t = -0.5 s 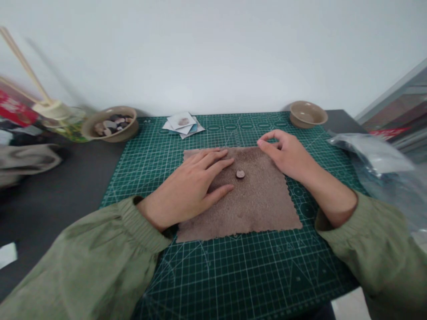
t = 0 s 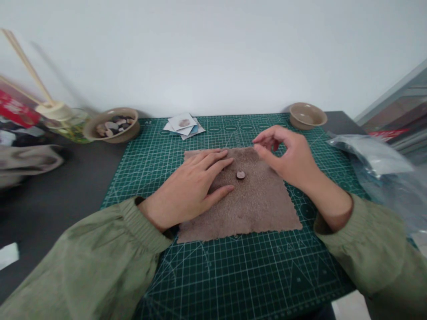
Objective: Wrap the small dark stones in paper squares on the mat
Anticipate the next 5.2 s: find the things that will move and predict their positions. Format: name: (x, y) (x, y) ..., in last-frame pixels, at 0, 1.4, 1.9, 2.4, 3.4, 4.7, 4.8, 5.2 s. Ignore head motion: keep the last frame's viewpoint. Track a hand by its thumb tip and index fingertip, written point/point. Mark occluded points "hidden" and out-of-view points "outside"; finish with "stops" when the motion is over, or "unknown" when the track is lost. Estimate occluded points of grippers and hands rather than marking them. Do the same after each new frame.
left hand: (234, 189)/(238, 162) (229, 185)/(232, 155) (228, 186)/(233, 155) (229, 185)/(232, 155) (228, 185)/(232, 155) stops
right hand: (255, 151)/(255, 145) (239, 175)/(240, 172) (239, 175)/(240, 172) (238, 176)/(240, 172) (239, 177)/(241, 173) (240, 175)/(242, 171) (241, 174)/(242, 171) (237, 173)/(239, 169)

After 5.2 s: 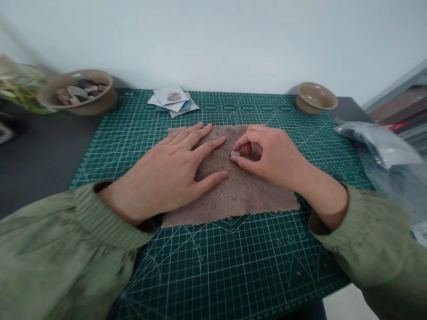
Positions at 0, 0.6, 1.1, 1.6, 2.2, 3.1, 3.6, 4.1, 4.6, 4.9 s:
small dark stone: (235, 155) (230, 157) (231, 161) (239, 159) (227, 160) (238, 162) (234, 151) (227, 166) (239, 162) (233, 167)
right hand: (234, 159)/(237, 154) (233, 161)/(234, 157) (232, 163)/(233, 158) (235, 162)/(237, 158) (232, 163)/(233, 159) (234, 163)/(236, 159) (233, 158)/(236, 155) (231, 167)/(234, 163) (234, 164)/(237, 161) (233, 169)/(235, 164)

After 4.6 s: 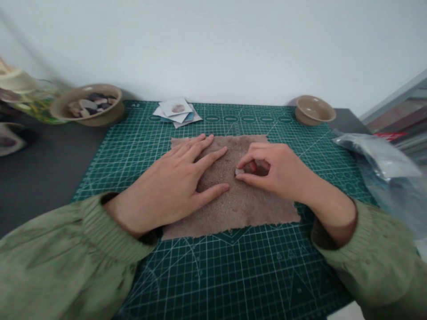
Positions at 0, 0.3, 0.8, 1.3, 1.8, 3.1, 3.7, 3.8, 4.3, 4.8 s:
small dark stone: (240, 172) (233, 177) (231, 161) (232, 156) (234, 154) (235, 162) stops
left hand: (227, 189)/(228, 148) (227, 190)/(228, 148) (232, 182)/(233, 143) (227, 165)/(231, 155) (228, 165)/(232, 151) (228, 172)/(233, 157) (229, 172)/(234, 159) (229, 172)/(233, 160) (227, 171)/(232, 158) (227, 172)/(232, 156)
right hand: (235, 174)/(237, 171) (233, 179)/(235, 174) (231, 170)/(232, 160) (244, 162)/(236, 146) (240, 170)/(239, 148) (243, 176)/(242, 154) (244, 175)/(245, 151) (244, 174)/(245, 154) stops

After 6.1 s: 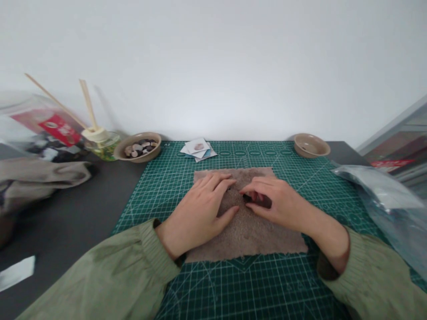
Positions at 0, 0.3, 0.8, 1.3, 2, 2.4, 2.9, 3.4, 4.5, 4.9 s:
small dark stone: (247, 198) (244, 202) (248, 200) (241, 200) (239, 199) (237, 203) (245, 187) (243, 189) (247, 192) (246, 191)
left hand: (236, 207)/(240, 185) (237, 208)/(241, 185) (237, 208)/(240, 185) (243, 219)/(241, 185) (243, 219)/(241, 185) (242, 218)/(240, 185) (244, 199)/(245, 185) (241, 197)/(244, 185) (243, 197)/(249, 190) (243, 197)/(248, 189)
right hand: (249, 204)/(241, 198) (251, 207)/(240, 199) (248, 204)/(246, 199) (245, 203)/(245, 200) (244, 203)/(243, 199) (241, 205)/(241, 201) (249, 193)/(246, 183) (248, 201)/(246, 184) (252, 203)/(250, 186) (259, 197)/(256, 184)

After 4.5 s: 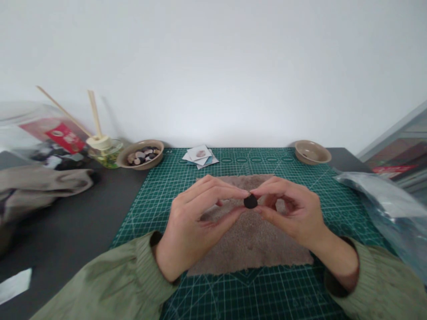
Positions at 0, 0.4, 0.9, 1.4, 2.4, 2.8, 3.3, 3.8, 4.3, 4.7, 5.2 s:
left hand: (247, 207)/(252, 200) (246, 207)/(251, 199) (246, 207)/(251, 198) (244, 209)/(253, 202) (244, 211)/(257, 200) (244, 207)/(252, 198) (244, 207)/(252, 196) (244, 205)/(249, 196) (244, 205)/(249, 194) (244, 206)/(248, 195) (242, 218)/(243, 192)
right hand: (255, 212)/(253, 195) (262, 206)/(259, 194) (261, 206)/(258, 200) (251, 212)/(247, 204) (250, 209)/(245, 200) (253, 200)/(244, 199) (254, 204)/(248, 192) (257, 204)/(251, 193) (255, 210)/(251, 194) (254, 211)/(252, 195) (252, 215)/(246, 206)

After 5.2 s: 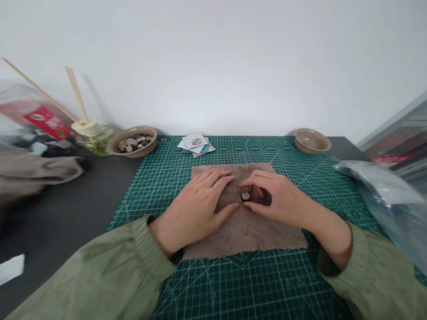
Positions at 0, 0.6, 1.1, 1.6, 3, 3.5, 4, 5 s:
left hand: (238, 205)/(240, 180) (238, 205)/(241, 179) (240, 211)/(242, 179) (239, 210)/(240, 176) (240, 217)/(238, 177) stops

